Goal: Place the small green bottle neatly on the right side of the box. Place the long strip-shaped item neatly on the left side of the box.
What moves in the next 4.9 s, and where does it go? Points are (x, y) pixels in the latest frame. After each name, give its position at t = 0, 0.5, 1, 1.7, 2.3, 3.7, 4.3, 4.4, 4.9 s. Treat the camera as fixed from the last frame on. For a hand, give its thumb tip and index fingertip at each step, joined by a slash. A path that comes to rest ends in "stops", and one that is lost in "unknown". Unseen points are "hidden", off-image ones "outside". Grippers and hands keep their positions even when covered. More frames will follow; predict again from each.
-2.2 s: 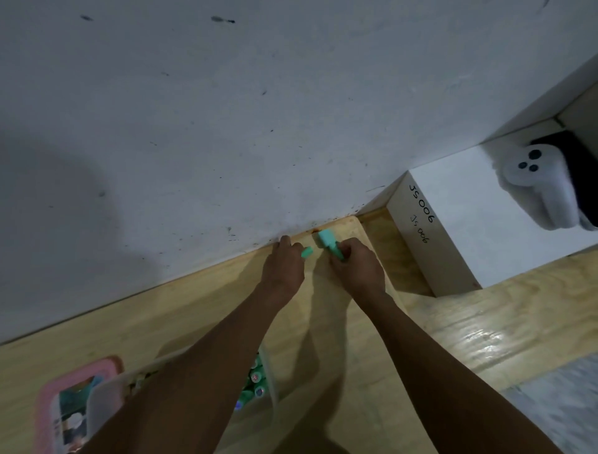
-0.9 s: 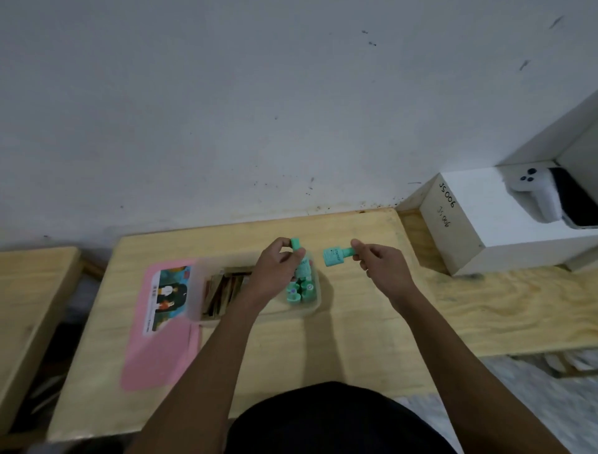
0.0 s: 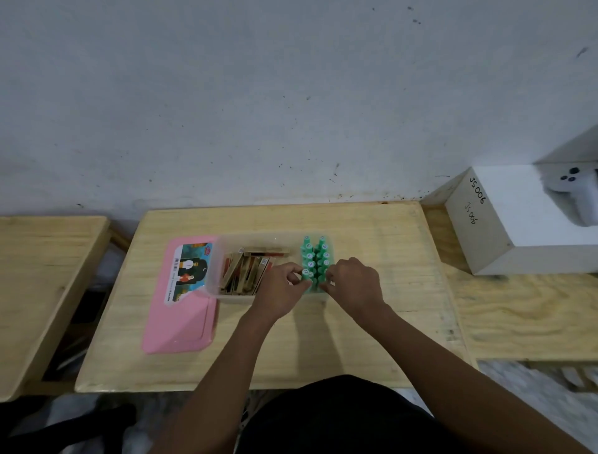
small green bottle: (306, 278) (310, 276) (311, 279) (314, 280) (314, 283) hidden (265, 281) stops
long gold and red strip pack: (264, 251) (264, 251) (264, 251) (264, 251) (264, 251) (257, 251) (236, 250) (224, 258) (216, 257)
left hand: (310, 279)/(304, 270) (312, 281)/(309, 278) (313, 285)/(310, 282) (318, 283)/(309, 283) (319, 284)/(310, 282) (212, 271)/(215, 269) (210, 269)/(213, 265) stops
right hand: (321, 277)/(330, 277) (325, 278)/(331, 278) (329, 275)/(332, 277) (327, 276)/(332, 276) (326, 274)/(331, 269) (269, 255)/(272, 248) (243, 256)/(243, 249) (238, 262)/(239, 256) (219, 254)/(228, 242)

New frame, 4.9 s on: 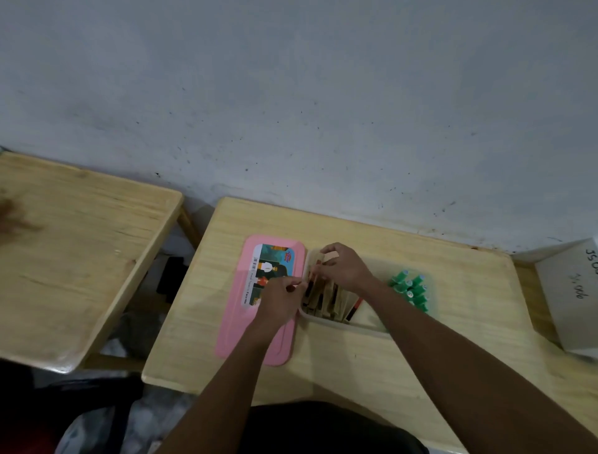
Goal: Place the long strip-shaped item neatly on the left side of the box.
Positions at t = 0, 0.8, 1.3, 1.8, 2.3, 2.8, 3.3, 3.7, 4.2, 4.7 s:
long gold and red strip pack: (317, 273) (313, 289) stops
long gold and red strip pack: hidden hidden (325, 280) (339, 274) (322, 284) (319, 291) stops
right hand: (313, 269)/(321, 257) (321, 272)/(321, 269) (319, 284)/(331, 276) (344, 266)/(338, 283) (322, 276)/(317, 294) (332, 273)/(327, 291) (317, 281)/(319, 295) (334, 289)/(337, 289) (338, 292)/(349, 287) (356, 293)/(361, 290)

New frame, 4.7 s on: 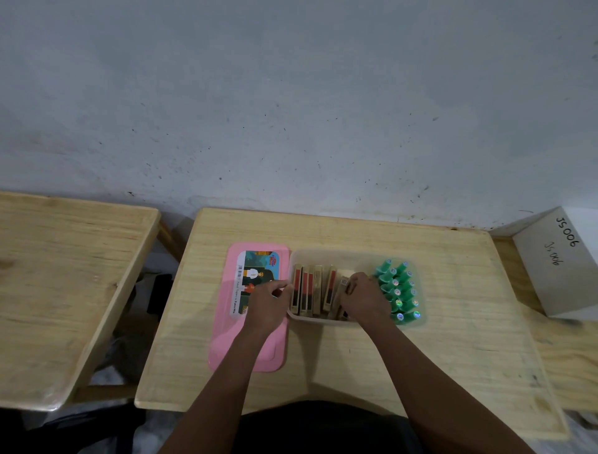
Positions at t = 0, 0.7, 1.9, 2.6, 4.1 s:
right hand: (343, 288)/(349, 285) (339, 298)/(345, 289) (318, 288)/(320, 285) (317, 286)/(327, 285) (334, 271)/(328, 287)

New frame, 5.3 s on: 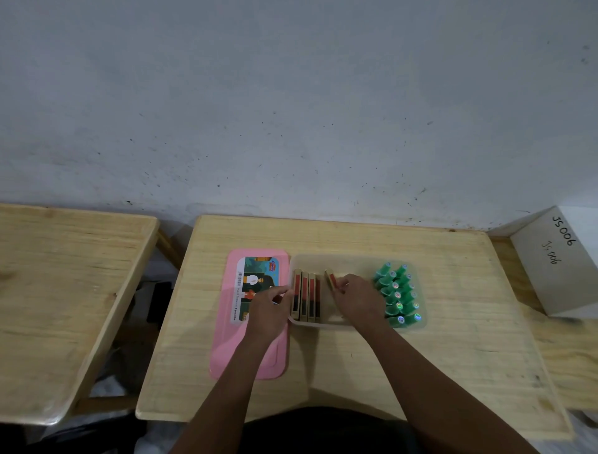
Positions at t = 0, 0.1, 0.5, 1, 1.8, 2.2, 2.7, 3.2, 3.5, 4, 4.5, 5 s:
long gold and red strip pack: (334, 285) (335, 285) (331, 286) (319, 296) stops
long gold and red strip pack: hidden hidden hidden hidden (342, 283) (340, 287) (340, 292) (326, 298) stops
right hand: (335, 283)/(336, 288) (332, 292)/(337, 290) (335, 288)/(340, 284) (317, 292)/(321, 291) (348, 291)/(348, 283) (340, 274)/(334, 280) (337, 283)/(330, 292) (330, 289)/(327, 305) (333, 277)/(331, 270) (325, 281)/(323, 270) (324, 278)/(318, 268) (303, 281)/(300, 284)

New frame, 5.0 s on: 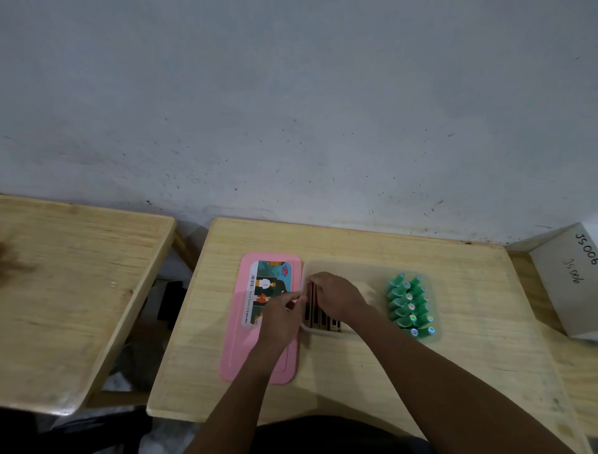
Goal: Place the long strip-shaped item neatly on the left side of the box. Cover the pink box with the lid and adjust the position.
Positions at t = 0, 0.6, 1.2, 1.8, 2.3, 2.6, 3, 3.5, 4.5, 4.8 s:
pink lid with picture label: (262, 317) (262, 317) (262, 317) (262, 317) (264, 301) (254, 222) (318, 248) (376, 303) (367, 300) (365, 299)
left hand: (303, 295)/(303, 289) (302, 295)/(301, 289) (295, 290)/(295, 295) (262, 313)/(235, 312) (245, 276)/(242, 278) (238, 218)/(234, 223) (282, 248)/(271, 242) (304, 287)/(297, 301) (318, 284)/(309, 259) (323, 283)/(307, 257)
right hand: (315, 288)/(311, 290) (335, 295)/(330, 288) (345, 290)/(335, 288) (326, 302)/(325, 292) (337, 295)/(329, 291) (336, 265)/(329, 262) (370, 257)/(370, 251) (428, 269)/(435, 267) (411, 277)/(412, 262) (409, 278)/(413, 264)

